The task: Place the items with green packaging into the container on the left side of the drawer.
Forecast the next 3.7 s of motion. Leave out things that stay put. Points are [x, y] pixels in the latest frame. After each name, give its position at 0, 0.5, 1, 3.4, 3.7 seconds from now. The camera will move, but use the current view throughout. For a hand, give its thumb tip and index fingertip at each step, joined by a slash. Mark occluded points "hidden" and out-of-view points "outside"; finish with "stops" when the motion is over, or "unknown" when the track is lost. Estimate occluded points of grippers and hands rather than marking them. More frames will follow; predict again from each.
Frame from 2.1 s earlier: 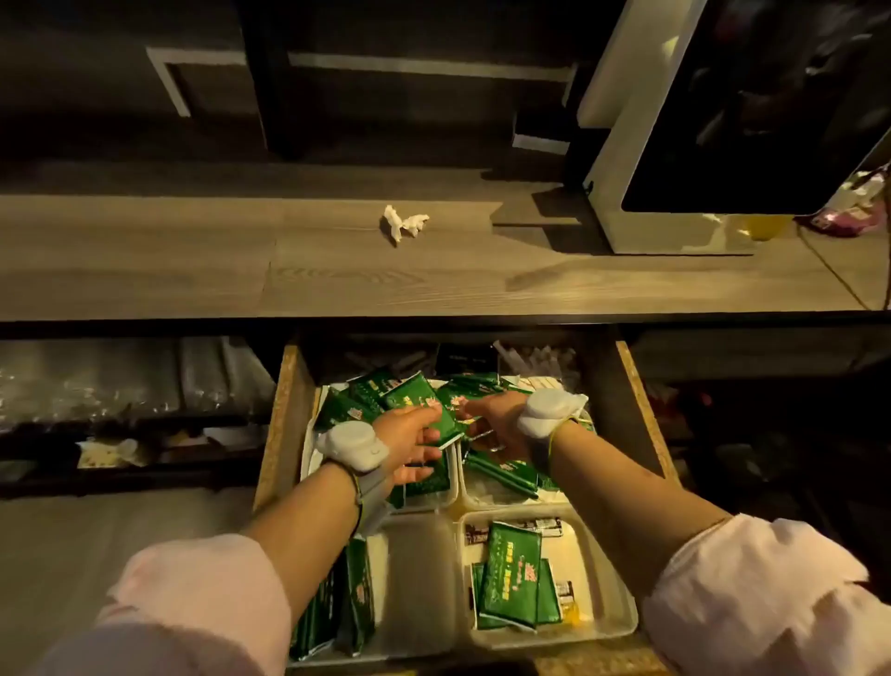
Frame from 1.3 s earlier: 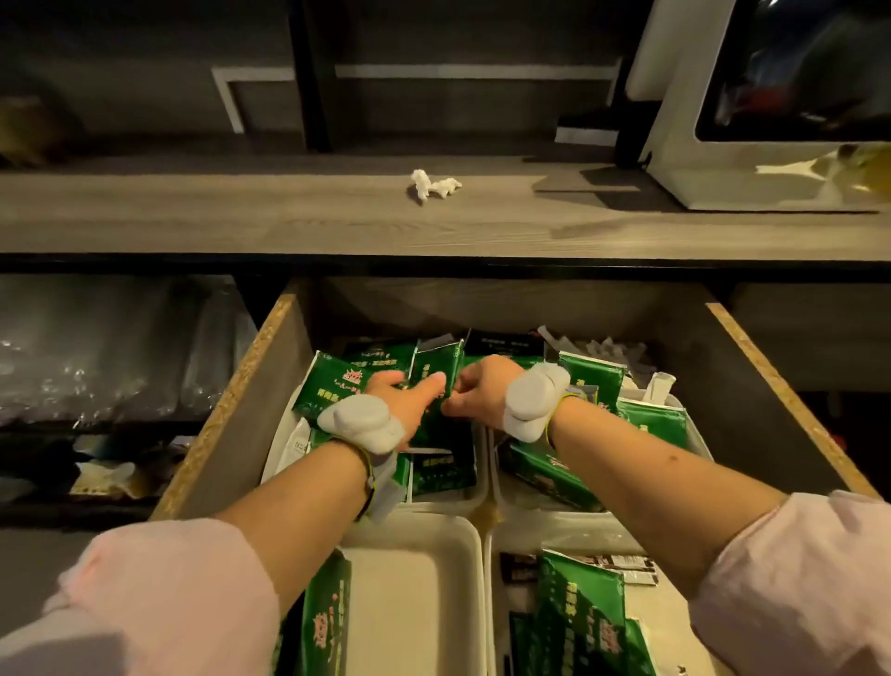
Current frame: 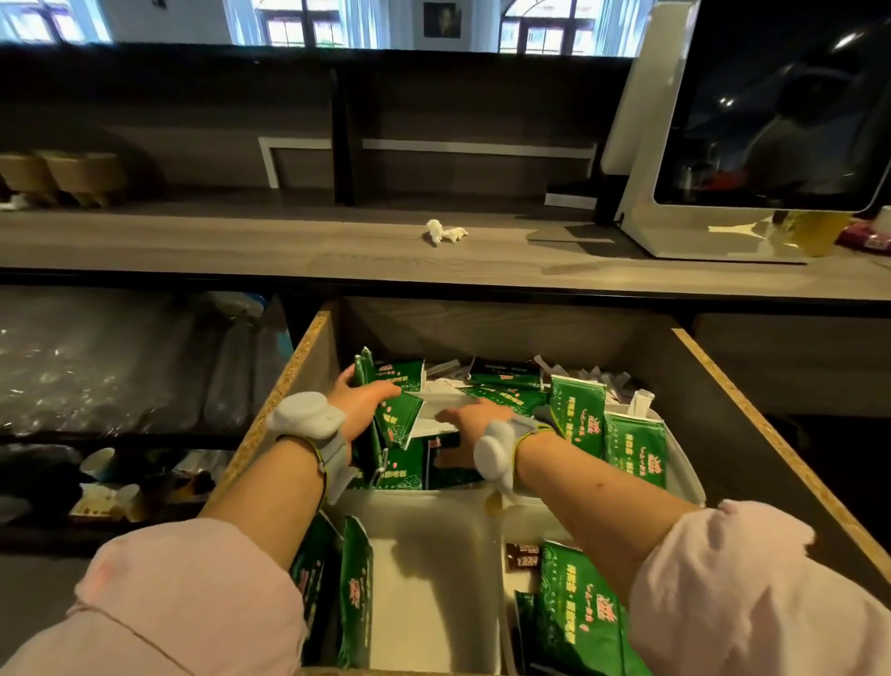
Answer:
bunch of green packets: [381, 411] [369, 402] [386, 407] [352, 386] [384, 396]
green packet: hidden hidden [424, 472] [416, 425] [437, 386]
left hand: [408, 386]/[371, 375] [395, 378]/[358, 368] [424, 352]/[401, 368] [378, 362]/[361, 354] [421, 363]/[419, 381]
right hand: [439, 455]/[438, 416] [426, 451]/[445, 442] [400, 389]/[402, 385] [428, 391]/[431, 390] [449, 384]/[432, 376]

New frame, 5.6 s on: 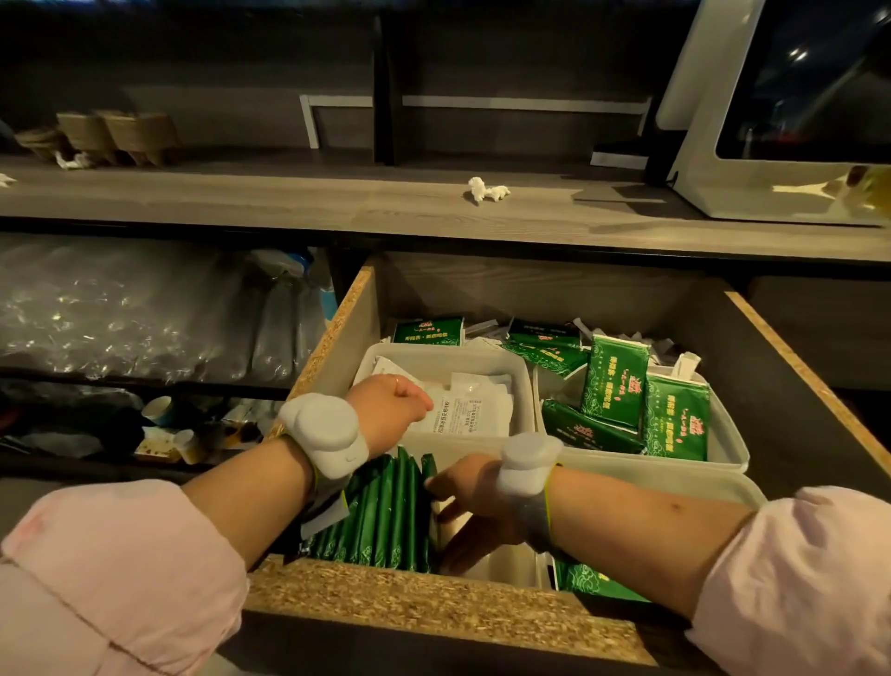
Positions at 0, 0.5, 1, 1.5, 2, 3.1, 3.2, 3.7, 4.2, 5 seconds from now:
bunch of green packets: [398, 512] [435, 541] stops
bunch of green packets: [592, 580] [592, 580] [595, 545] [564, 428] [532, 418] [515, 402] [503, 400] [488, 393] [491, 397] [482, 368]
green packet: [676, 576] [676, 576] [676, 576] [676, 576] [652, 558] [578, 423] hidden hidden hidden hidden
green packet: [615, 381] [615, 381] [615, 381] [615, 381] [615, 381] [615, 381] [615, 381] [535, 338] [508, 299] [545, 308]
left hand: [417, 409]/[436, 412] [486, 443]/[480, 450] [583, 449]/[593, 451] [599, 449]/[564, 362] [561, 411]/[541, 360] [563, 346]/[532, 374] [556, 350]/[526, 371] [504, 337]/[497, 361] [472, 335]/[502, 358] [479, 309]/[503, 346]
right hand: [433, 501]/[428, 511] [582, 502]/[583, 505] [609, 527]/[608, 499] [595, 409]/[591, 471] [615, 536]/[616, 521] [523, 397]/[536, 398] [526, 388]/[518, 393] [566, 365]/[548, 348] [576, 300]/[578, 274] [577, 340]/[569, 315]

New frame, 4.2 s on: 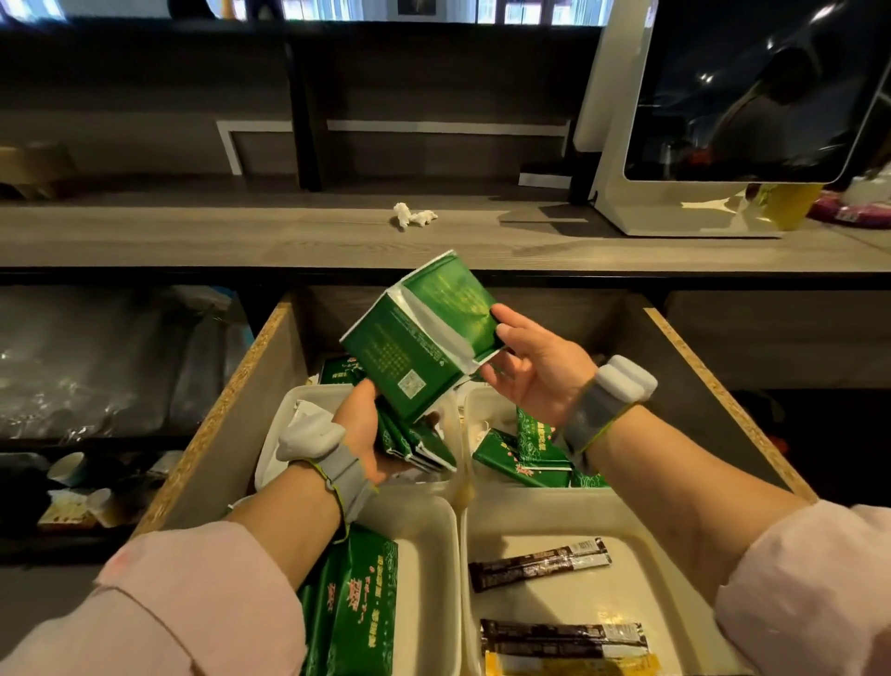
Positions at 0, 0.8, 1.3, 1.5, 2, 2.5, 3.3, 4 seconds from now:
bunch of green packets: [414, 439] [400, 410] [420, 428] [419, 434] [422, 433] [405, 529] [402, 623] [381, 583]
green packet: [422, 336] [466, 340] [433, 415] [434, 421] [437, 422] hidden hidden hidden
green packet: [512, 461] [512, 461] [512, 461] [494, 453] [503, 409] [437, 532] hidden hidden
left hand: [391, 374]/[425, 395] [394, 347]/[423, 384] [433, 401]/[438, 408] [436, 410]/[436, 415] [440, 404]/[441, 417] [442, 474]/[450, 508] [413, 589]/[433, 600] [472, 493]/[468, 500]
right hand: [491, 332]/[490, 307] [498, 372]/[491, 345] [511, 439]/[517, 432] [502, 477]/[519, 461] [495, 389]/[503, 401] [436, 479]/[430, 497] [439, 553]/[414, 570] [604, 413]/[600, 401]

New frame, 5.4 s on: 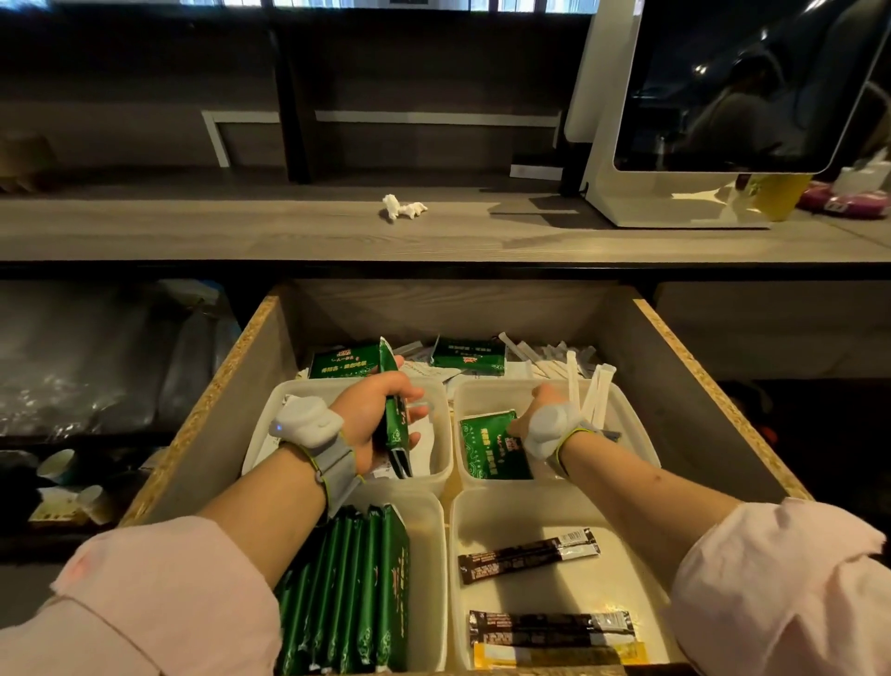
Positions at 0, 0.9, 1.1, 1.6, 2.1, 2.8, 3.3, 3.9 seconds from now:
bunch of green packets: [395, 411] [359, 394] [358, 401] [308, 363] [293, 376] [310, 383] [328, 385] [339, 390]
green packet: [494, 446] [367, 390] [366, 391] hidden hidden hidden hidden hidden
green packet: [469, 355] [469, 355] [463, 353] [349, 347] hidden hidden hidden hidden
green packet: [345, 361] [345, 361] [345, 361] [346, 362] [347, 362] [370, 335] [443, 333] [360, 387]
left hand: [417, 390]/[411, 353] [389, 362]/[391, 388] [386, 363]/[386, 388] [329, 308]/[343, 350] [317, 324]/[312, 358] [319, 318]/[316, 349] [344, 338]/[351, 366] [354, 338]/[358, 369]
right hand: [516, 423]/[528, 408] [457, 366]/[446, 371] [466, 389]/[473, 378] [357, 339]/[347, 351] [355, 346]/[373, 350] [404, 347]/[400, 330] [478, 353]/[481, 337] [467, 350]/[462, 344]

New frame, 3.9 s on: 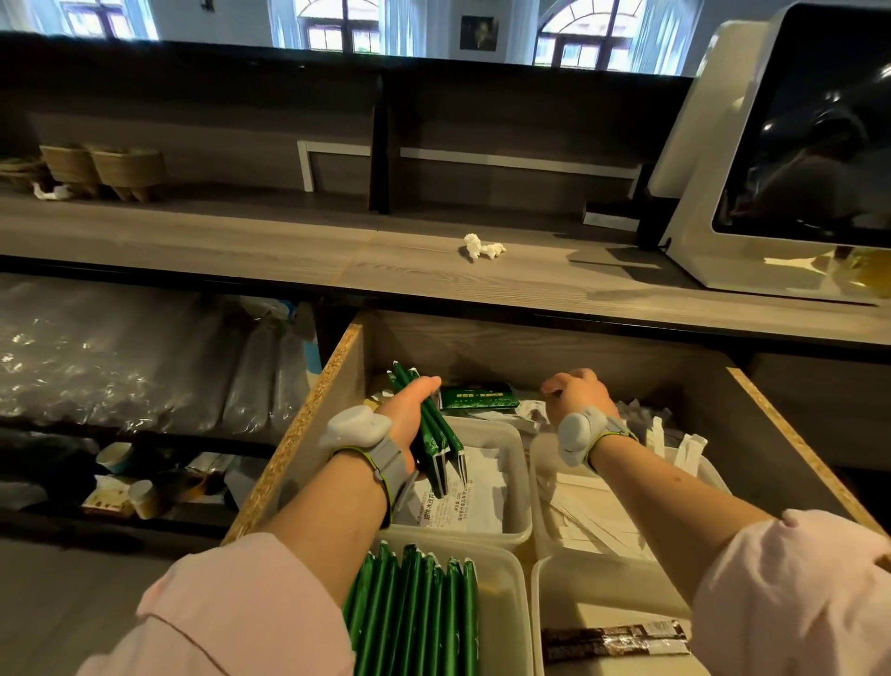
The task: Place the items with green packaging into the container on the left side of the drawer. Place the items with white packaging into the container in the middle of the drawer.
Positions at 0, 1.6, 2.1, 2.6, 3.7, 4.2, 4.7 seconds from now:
bunch of green packets: [430, 432] [518, 463] [527, 550] [495, 607] [487, 643] stops
green packet: [479, 399] [538, 444] hidden hidden hidden hidden hidden
white sachet: hidden hidden hidden [477, 503] [477, 503] [460, 432] [400, 454]
left hand: [445, 378]/[441, 408] [508, 370]/[552, 441] unknown
right hand: [548, 400]/[541, 392] [493, 466]/[493, 444] [506, 550]/[500, 579] [466, 608]/[469, 621] [476, 484]/[474, 453] [476, 431]/[486, 436] [469, 478]/[471, 489]

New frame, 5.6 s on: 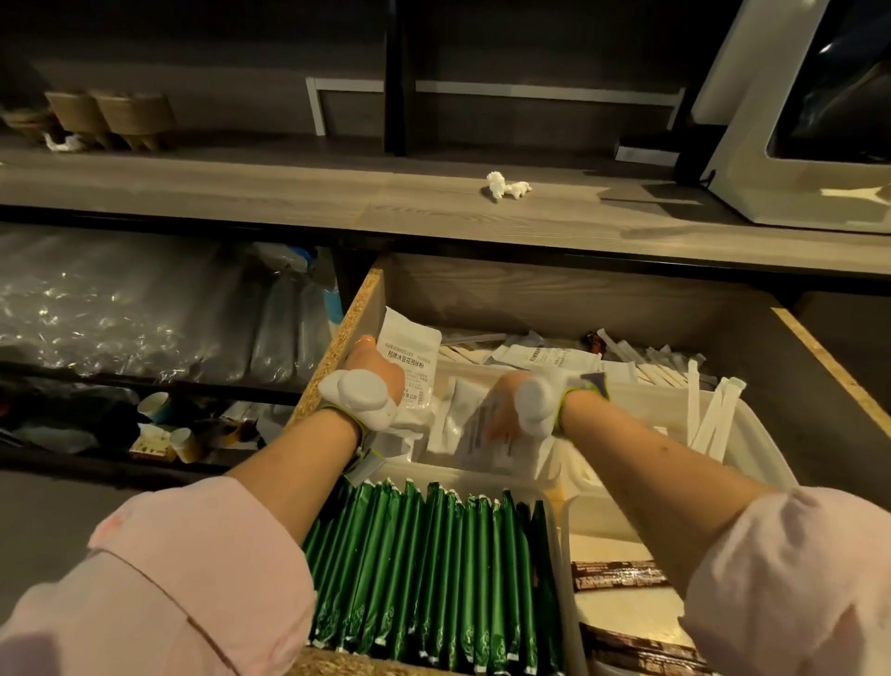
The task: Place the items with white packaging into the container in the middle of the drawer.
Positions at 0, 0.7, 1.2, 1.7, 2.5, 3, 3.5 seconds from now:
white sachet: [408, 362] [412, 406] [422, 379] [422, 379] hidden hidden hidden
white sachet: [471, 422] [456, 418] [467, 418] [472, 454] [472, 454] [472, 454] hidden
white sachet: [543, 360] [543, 360] [543, 360] [531, 349] [459, 369] [461, 391] [453, 418]
white sachet: hidden hidden hidden hidden [502, 359] [524, 324] [495, 398]
left hand: [387, 368]/[369, 342] [398, 400]/[395, 377] [449, 428]/[465, 424] [514, 379]/[532, 372] [445, 346]/[399, 312] [459, 335]/[460, 353] [488, 355]/[482, 373]
right hand: [469, 435]/[495, 413] [466, 429]/[480, 430] [550, 345]/[533, 351] [573, 370]/[567, 358] [532, 355]/[533, 357] [548, 314]/[534, 309] [589, 373]/[596, 363]

